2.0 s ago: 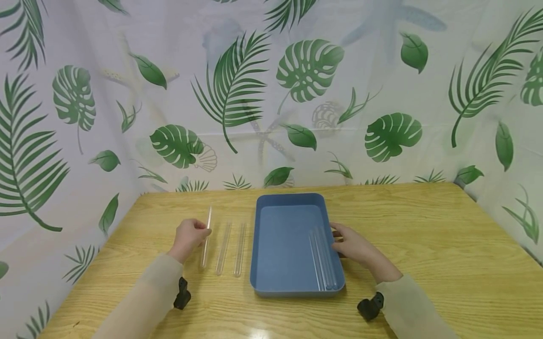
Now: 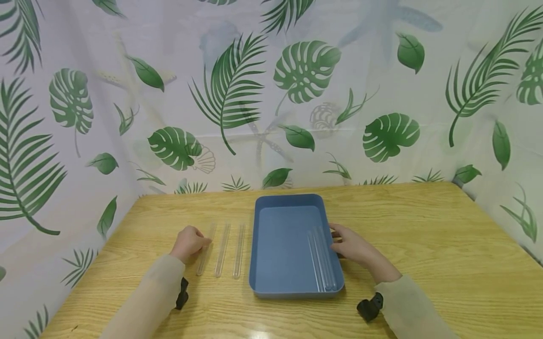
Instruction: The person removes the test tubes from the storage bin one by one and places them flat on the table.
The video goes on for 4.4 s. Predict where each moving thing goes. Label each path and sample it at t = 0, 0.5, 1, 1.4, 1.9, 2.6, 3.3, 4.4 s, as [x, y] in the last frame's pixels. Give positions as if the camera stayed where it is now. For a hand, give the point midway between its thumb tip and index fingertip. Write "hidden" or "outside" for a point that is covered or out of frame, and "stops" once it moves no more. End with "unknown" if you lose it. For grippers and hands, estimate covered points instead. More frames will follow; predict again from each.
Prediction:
left hand: [221, 236] [223, 237] [223, 234] [232, 223] [262, 221] [298, 229] [314, 245] [320, 249]

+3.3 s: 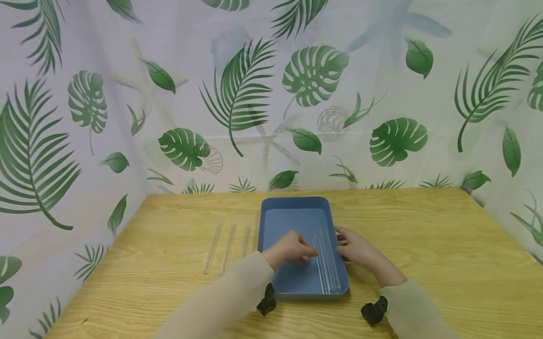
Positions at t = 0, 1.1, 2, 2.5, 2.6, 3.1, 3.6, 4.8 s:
clear glass test tube: [321, 263] [321, 263] [317, 259] [304, 245] [296, 242] [247, 238] [215, 243] [196, 246]
left hand: [319, 247] [326, 251] [322, 245] [311, 232] [304, 228] [260, 224] [231, 227] [213, 234]

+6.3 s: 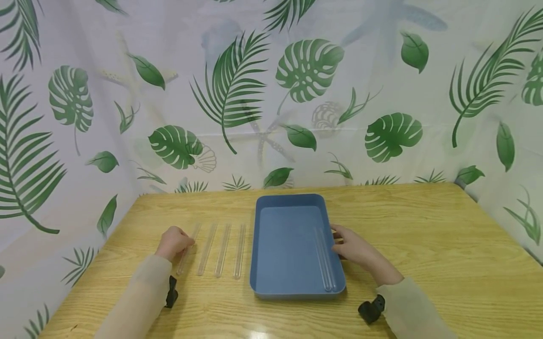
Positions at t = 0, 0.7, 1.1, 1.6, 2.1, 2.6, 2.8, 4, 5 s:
left hand: [207, 238] [206, 238] [206, 238] [225, 225] [256, 223] [284, 224] [296, 226] [325, 248] [330, 252]

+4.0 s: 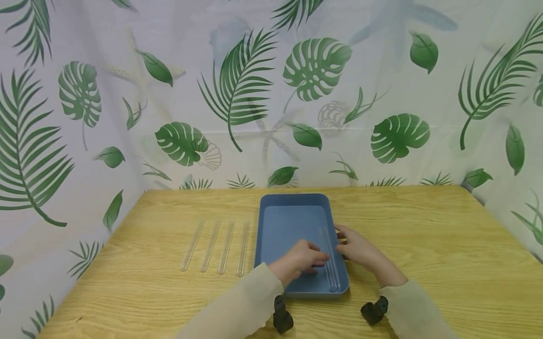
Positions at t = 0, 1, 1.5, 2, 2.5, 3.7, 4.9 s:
clear glass test tube: [327, 259] [329, 259] [322, 253] [293, 233] [247, 225] [180, 238] [172, 244]
left hand: [329, 247] [334, 252] [325, 243] [301, 226] [258, 217] [197, 226] [190, 234]

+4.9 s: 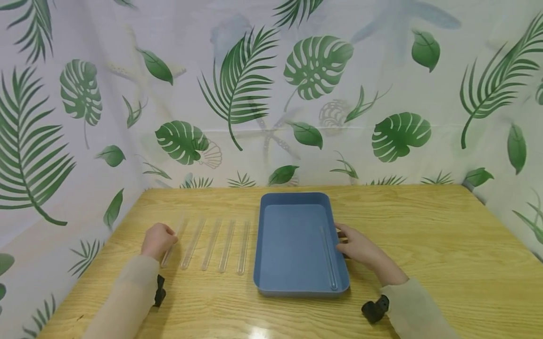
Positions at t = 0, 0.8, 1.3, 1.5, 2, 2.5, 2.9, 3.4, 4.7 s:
left hand: [190, 233] [189, 236] [187, 236] [186, 237] [186, 234] [215, 220] [250, 218] [287, 220] [334, 251]

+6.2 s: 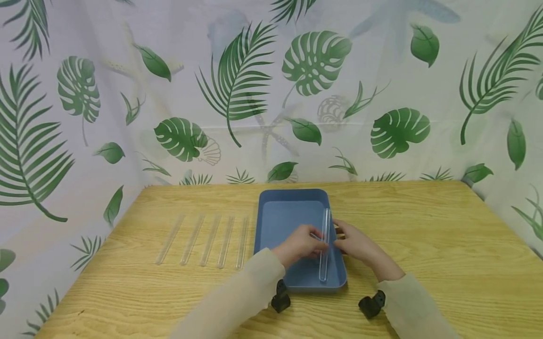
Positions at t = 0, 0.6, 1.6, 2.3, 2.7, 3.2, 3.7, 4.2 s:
clear glass test tube: [325, 245] [300, 227] [175, 223] [146, 231] [154, 234] stops
left hand: [330, 238] [307, 219] [193, 212] [167, 223] [172, 227] stops

